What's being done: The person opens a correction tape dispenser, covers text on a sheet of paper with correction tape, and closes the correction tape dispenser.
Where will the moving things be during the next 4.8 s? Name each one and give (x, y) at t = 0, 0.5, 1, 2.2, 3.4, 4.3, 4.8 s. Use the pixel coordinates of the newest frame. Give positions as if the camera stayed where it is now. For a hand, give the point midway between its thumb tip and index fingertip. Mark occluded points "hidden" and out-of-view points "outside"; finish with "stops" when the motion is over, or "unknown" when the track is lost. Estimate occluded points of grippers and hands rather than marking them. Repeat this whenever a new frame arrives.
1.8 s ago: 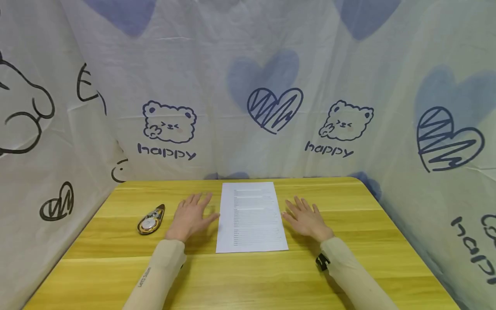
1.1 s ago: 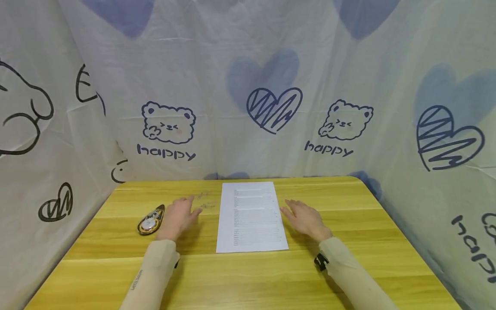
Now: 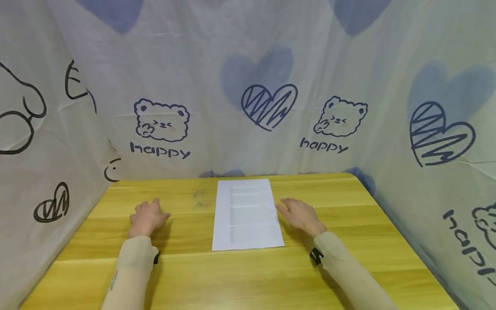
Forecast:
correction tape dispenser: (146, 219) (153, 214) (152, 214) (167, 209) (197, 209) (227, 206) (242, 207)
small dark dispenser cap: hidden (157, 206) (156, 206) (169, 199) (194, 189) (218, 191) (225, 202)
left hand: (167, 205) (160, 206) (159, 212) (174, 205) (197, 194) (226, 196) (234, 202)
right hand: (275, 200) (271, 201) (269, 203) (262, 208) (249, 211) (241, 207) (240, 205)

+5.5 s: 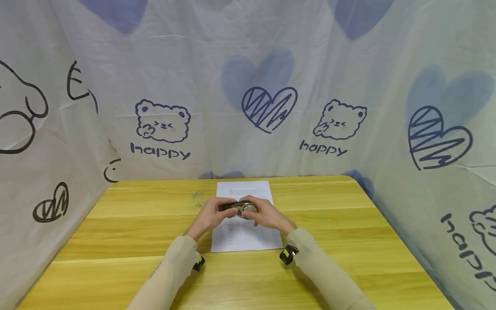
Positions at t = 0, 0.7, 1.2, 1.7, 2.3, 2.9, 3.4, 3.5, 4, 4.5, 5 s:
correction tape dispenser: (243, 208) (246, 214) (247, 211) (252, 210) (255, 205) (255, 203) (257, 204) (257, 204) (252, 209) stops
small dark dispenser cap: (227, 207) (229, 214) (230, 210) (225, 209) (218, 206) (217, 208) hidden hidden hidden hidden hidden
left hand: (238, 204) (240, 214) (238, 208) (231, 206) (225, 206) (223, 208) (228, 216) (229, 215) (230, 219) stops
right hand: (238, 205) (240, 212) (241, 208) (246, 208) (250, 207) (249, 205) (250, 207) (250, 207) (248, 213) stops

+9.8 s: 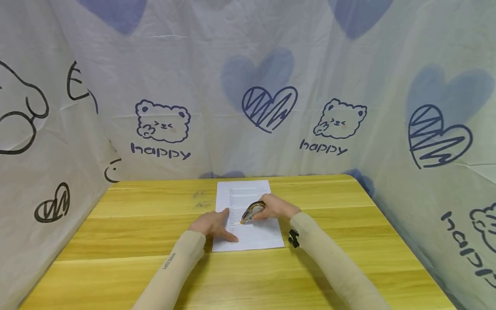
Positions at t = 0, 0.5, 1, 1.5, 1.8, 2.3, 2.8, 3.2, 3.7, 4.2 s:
correction tape dispenser: (253, 211) (255, 211) (257, 211) (259, 210) (260, 210) (260, 211) (260, 210) stops
right hand: (254, 214) (256, 213) (258, 214) (259, 214) (259, 214) (259, 214) (260, 214) stops

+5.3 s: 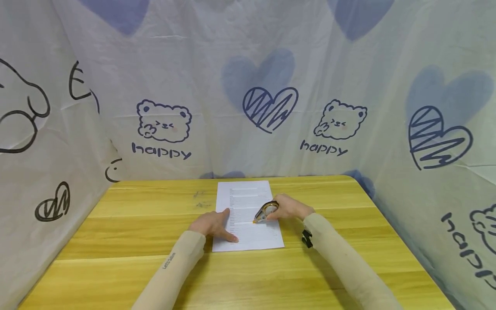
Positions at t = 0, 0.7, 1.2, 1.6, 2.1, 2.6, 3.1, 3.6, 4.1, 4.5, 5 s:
correction tape dispenser: (267, 211) (269, 211) (269, 211) (269, 210) (270, 211) (271, 210) (273, 210) (273, 210) stops

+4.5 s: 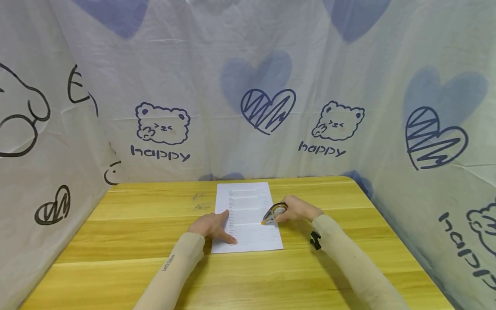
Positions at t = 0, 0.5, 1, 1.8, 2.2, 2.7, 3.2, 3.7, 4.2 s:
correction tape dispenser: (275, 212) (275, 212) (275, 209) (271, 205) (270, 202) (269, 203) (268, 202) (265, 201) (262, 202)
small dark dispenser cap: hidden hidden hidden hidden (221, 205) (227, 206) (230, 207) (234, 205) (238, 205)
left hand: (231, 221) (232, 222) (231, 221) (221, 202) (225, 202) (231, 202) (235, 207) (238, 205) (243, 205)
right hand: (274, 215) (274, 215) (273, 213) (265, 209) (263, 204) (262, 206) (261, 204) (259, 201) (255, 202)

